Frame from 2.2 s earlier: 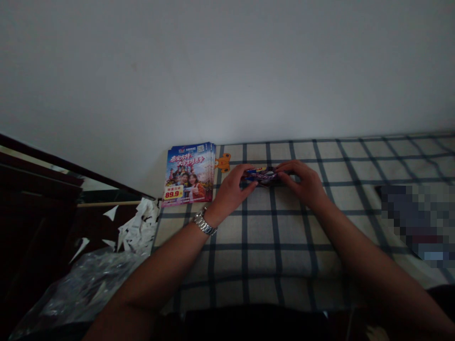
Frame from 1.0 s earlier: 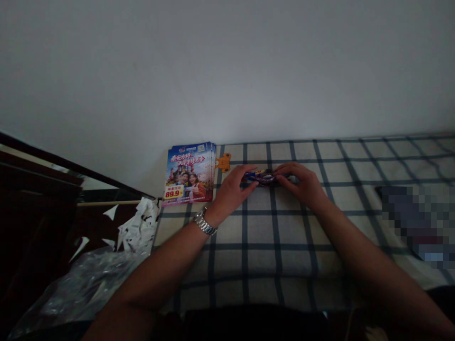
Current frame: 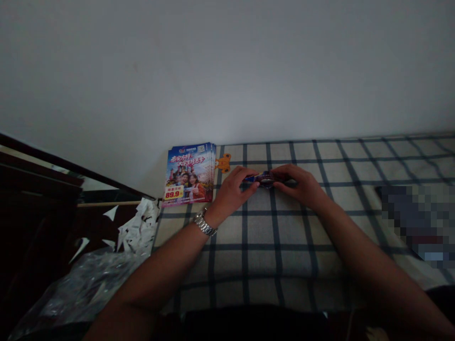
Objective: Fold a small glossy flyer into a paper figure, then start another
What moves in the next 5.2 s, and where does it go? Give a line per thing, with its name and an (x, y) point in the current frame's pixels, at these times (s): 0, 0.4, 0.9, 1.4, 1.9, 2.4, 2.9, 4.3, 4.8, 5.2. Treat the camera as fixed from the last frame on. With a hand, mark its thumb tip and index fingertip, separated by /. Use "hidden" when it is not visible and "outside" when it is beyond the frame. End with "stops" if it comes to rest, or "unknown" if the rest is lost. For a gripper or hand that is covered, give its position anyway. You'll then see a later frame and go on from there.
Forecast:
left hand: (257, 183)/(258, 176) (258, 185)/(259, 176) (260, 190)/(259, 178) (261, 191)/(260, 179) (261, 191)/(260, 179) (260, 190)/(259, 178) (259, 188)/(258, 180) (261, 190)/(258, 179) (261, 187)/(256, 181) (263, 191)/(263, 181)
right hand: (276, 186)/(271, 175) (273, 189)/(270, 175) (273, 190)/(270, 177) (272, 191)/(268, 178) (272, 191)/(267, 178) (272, 189)/(267, 177) (273, 188)/(267, 177) (273, 186)/(267, 177) (271, 191)/(268, 175) (271, 189)/(269, 184)

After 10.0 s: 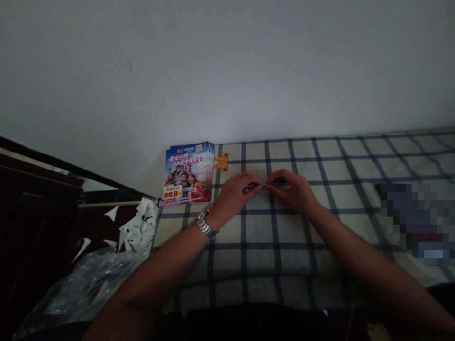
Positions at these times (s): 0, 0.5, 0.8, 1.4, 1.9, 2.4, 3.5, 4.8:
folded glossy paper figure: (264, 186) (263, 184) (264, 182) (264, 181) (262, 181) (262, 179) (305, 152) (305, 154)
left hand: (261, 187)/(261, 186) (260, 187)/(260, 183) (260, 186)/(258, 180) (260, 183)/(261, 180) (259, 183)/(262, 178) (257, 181)/(261, 177) stops
right hand: (266, 187)/(269, 183) (266, 188)/(267, 183) (269, 187)/(267, 180) (271, 184)/(266, 183) (270, 186)/(264, 180) (270, 187)/(268, 182) (312, 154)/(312, 156) (283, 177)/(277, 168)

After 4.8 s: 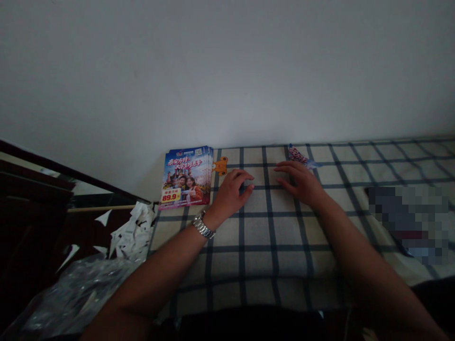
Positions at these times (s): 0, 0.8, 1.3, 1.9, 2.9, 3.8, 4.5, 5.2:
colorful glossy flyer: (185, 177) (185, 177) (185, 177) (187, 178) (200, 176) (235, 178) (242, 179) (252, 182)
left hand: (252, 185)/(255, 181) (251, 188)/(254, 182) (225, 176)/(227, 169) (210, 175)/(207, 168) (220, 175)/(222, 174) (251, 194)/(253, 181) (260, 201)/(261, 190) (256, 200)/(258, 189)
right hand: (279, 181)/(274, 172) (273, 187)/(267, 179) (273, 187)/(267, 179) (273, 187)/(268, 179) (273, 187)/(267, 179) (275, 182)/(269, 175) (270, 190)/(261, 183) (273, 186)/(267, 181)

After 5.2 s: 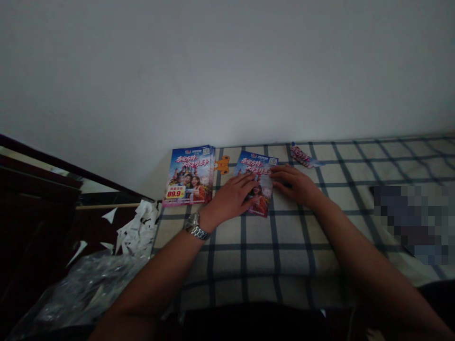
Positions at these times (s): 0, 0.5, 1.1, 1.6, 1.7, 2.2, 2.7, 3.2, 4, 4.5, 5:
colorful glossy flyer: (254, 181) (255, 179) (254, 179) (255, 178) (255, 178) (254, 179) (255, 186) (258, 187) (260, 192) stops
left hand: (258, 199)/(260, 187) (260, 204)/(262, 183) (259, 210)/(264, 191) (257, 198)/(258, 199) (257, 196)/(256, 197) (258, 196)/(257, 192) (252, 190)/(253, 185) (252, 190)/(254, 182) (252, 189)/(255, 179) (249, 189)/(251, 177) (249, 189)/(251, 178)
right hand: (275, 185)/(269, 180) (273, 189)/(267, 180) (273, 191)/(267, 181) (276, 184)/(267, 181) (276, 186)/(267, 182) (272, 193)/(269, 192) (273, 188)/(273, 187) (271, 188)/(272, 187) (271, 188)/(272, 186) (272, 186)/(272, 184) (273, 185)/(272, 177)

